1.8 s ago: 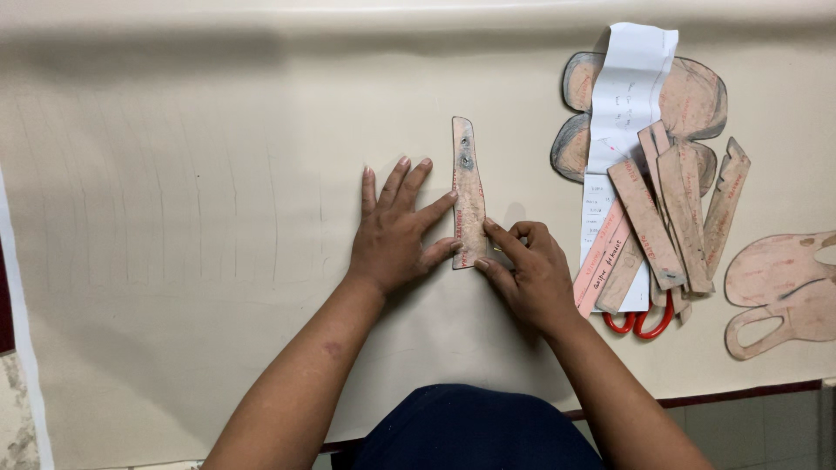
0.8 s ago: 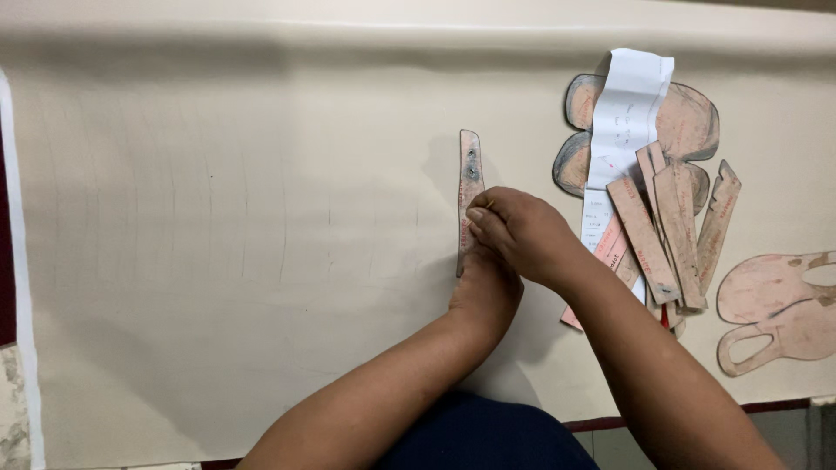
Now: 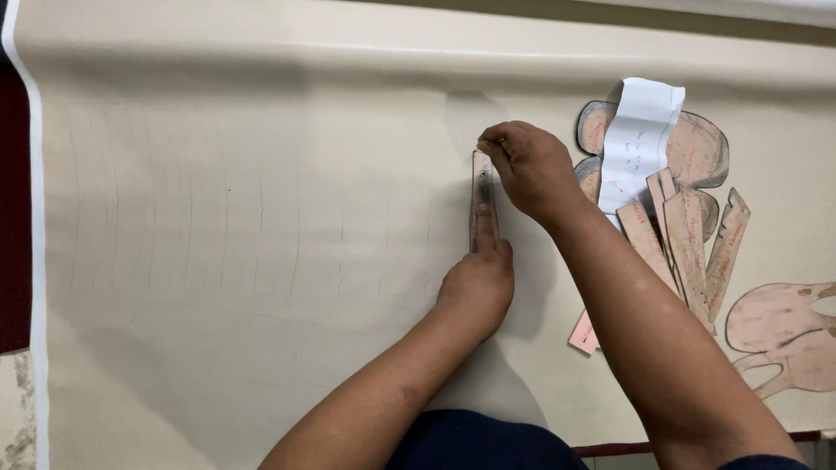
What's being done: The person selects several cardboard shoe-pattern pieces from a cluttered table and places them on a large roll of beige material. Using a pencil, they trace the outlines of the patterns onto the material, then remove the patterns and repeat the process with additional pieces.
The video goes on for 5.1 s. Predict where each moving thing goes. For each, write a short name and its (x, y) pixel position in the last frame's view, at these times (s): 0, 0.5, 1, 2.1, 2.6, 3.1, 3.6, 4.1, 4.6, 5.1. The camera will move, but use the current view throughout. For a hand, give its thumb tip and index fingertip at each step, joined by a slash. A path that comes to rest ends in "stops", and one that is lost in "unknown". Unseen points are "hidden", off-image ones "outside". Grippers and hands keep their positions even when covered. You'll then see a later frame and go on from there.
tapered cardboard pattern piece: (483, 219) (486, 222) (486, 224) (484, 224) (483, 224) (484, 221) (439, 207) (536, 222) (520, 221) (514, 226)
thin yellow tracing pencil: (478, 149) (503, 223) (503, 296) (511, 184) (501, 187) (525, 198) (574, 254) (565, 253) (556, 252) (547, 256)
left hand: (492, 276)/(492, 257) (471, 269)/(478, 233) (480, 276)/(483, 220) (479, 244)/(477, 221) (479, 244)/(478, 223) (494, 256)/(476, 207) (429, 231)/(417, 212) (474, 237)/(476, 208) (503, 276)/(494, 219) (507, 289)/(498, 225)
right hand: (477, 141)/(483, 137) (509, 226)/(512, 220) (513, 305)/(512, 299) (512, 184)/(512, 179) (502, 179)/(502, 175) (529, 187)/(522, 190) (565, 254)/(546, 253) (551, 257)/(551, 256) (533, 260)/(542, 233) (527, 275)/(529, 240)

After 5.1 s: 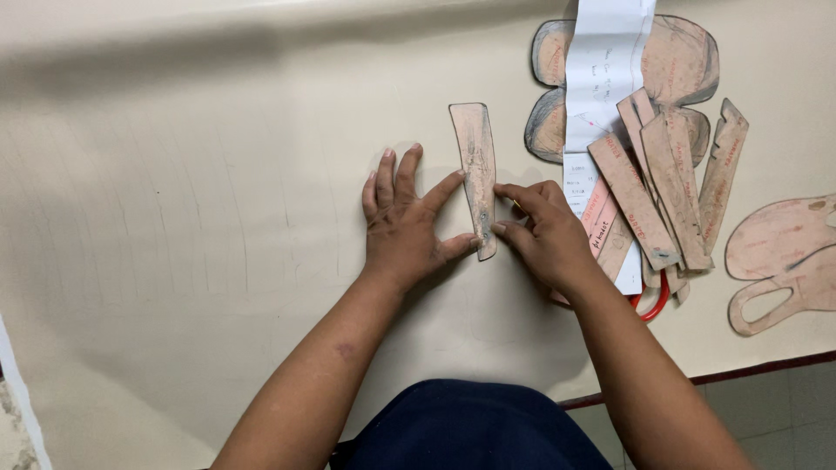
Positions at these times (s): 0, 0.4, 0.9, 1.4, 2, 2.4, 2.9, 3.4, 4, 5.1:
thin yellow tracing pencil: (516, 205) (515, 203) hidden hidden (512, 202) (492, 180) (464, 148) (451, 98) (500, 145) (488, 260)
left hand: (477, 247)/(459, 179) (479, 244)/(462, 178) (478, 242)/(432, 168) (479, 241)/(460, 180) (478, 241)/(477, 189) (493, 245)/(479, 184) (491, 239)/(478, 189) (484, 236)/(478, 212) (479, 225)/(480, 196) (479, 241)/(478, 206)
right hand: (497, 229)/(496, 190) (497, 229)/(498, 190) (498, 229)/(499, 190) (496, 229)/(496, 189) (501, 222)/(500, 191) (485, 170)/(490, 166) (468, 146)/(469, 139) (451, 91)/(458, 86) (507, 143)/(510, 140) (497, 271)/(497, 263)

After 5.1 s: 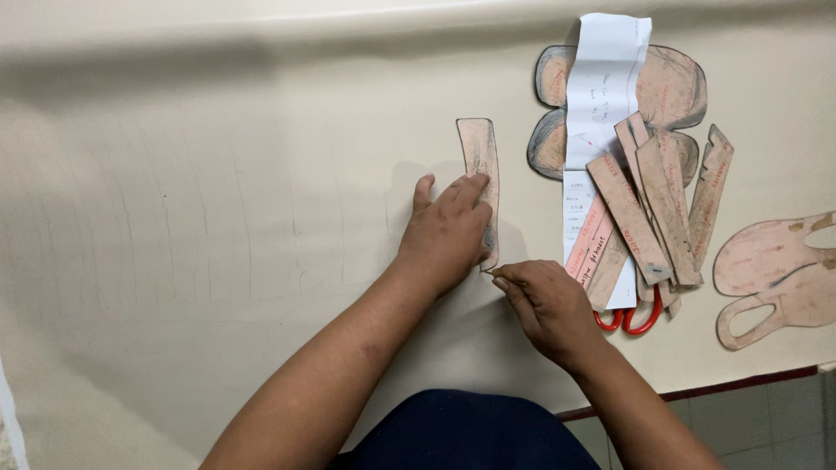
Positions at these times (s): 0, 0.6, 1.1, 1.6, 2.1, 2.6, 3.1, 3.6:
thin yellow tracing pencil: (491, 272) (488, 199) (498, 234) (501, 250) hidden hidden hidden hidden
bunch of cardboard strap patterns: (671, 205) (671, 205) (671, 205) (671, 205) (671, 205) (693, 194) (706, 191) (764, 210)
straight tan cardboard strip: (628, 218) (628, 218) (628, 218) (628, 218) (628, 218) (628, 218) (649, 216) (636, 240)
pink labelled cardboard strip: (588, 245) (588, 245) (588, 245) (588, 245) (588, 245) (588, 245) (605, 241) (602, 241)
left hand: (481, 253)/(481, 219) (470, 200)/(480, 192) (480, 217)/(479, 200) (477, 217)/(478, 198) (497, 236)/(497, 195) (507, 242)/(502, 197) (620, 210)/(577, 180) (573, 266)/(561, 228)
right hand: (500, 283)/(500, 275) (496, 211)/(498, 204) (507, 241)/(506, 234) (507, 257)/(508, 251) (545, 215)/(557, 179) (694, 193)/(748, 173) (665, 199)/(721, 199) (708, 222)/(724, 223)

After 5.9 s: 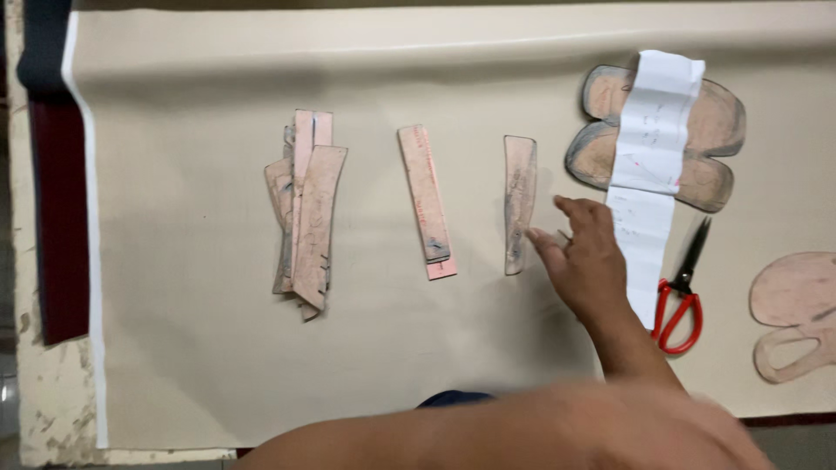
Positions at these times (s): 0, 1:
straight tan cardboard strip: (423, 192) (406, 189)
left hand: outside (468, 289)/(446, 234)
right hand: (537, 240)/(562, 209) (688, 203)/(731, 194)

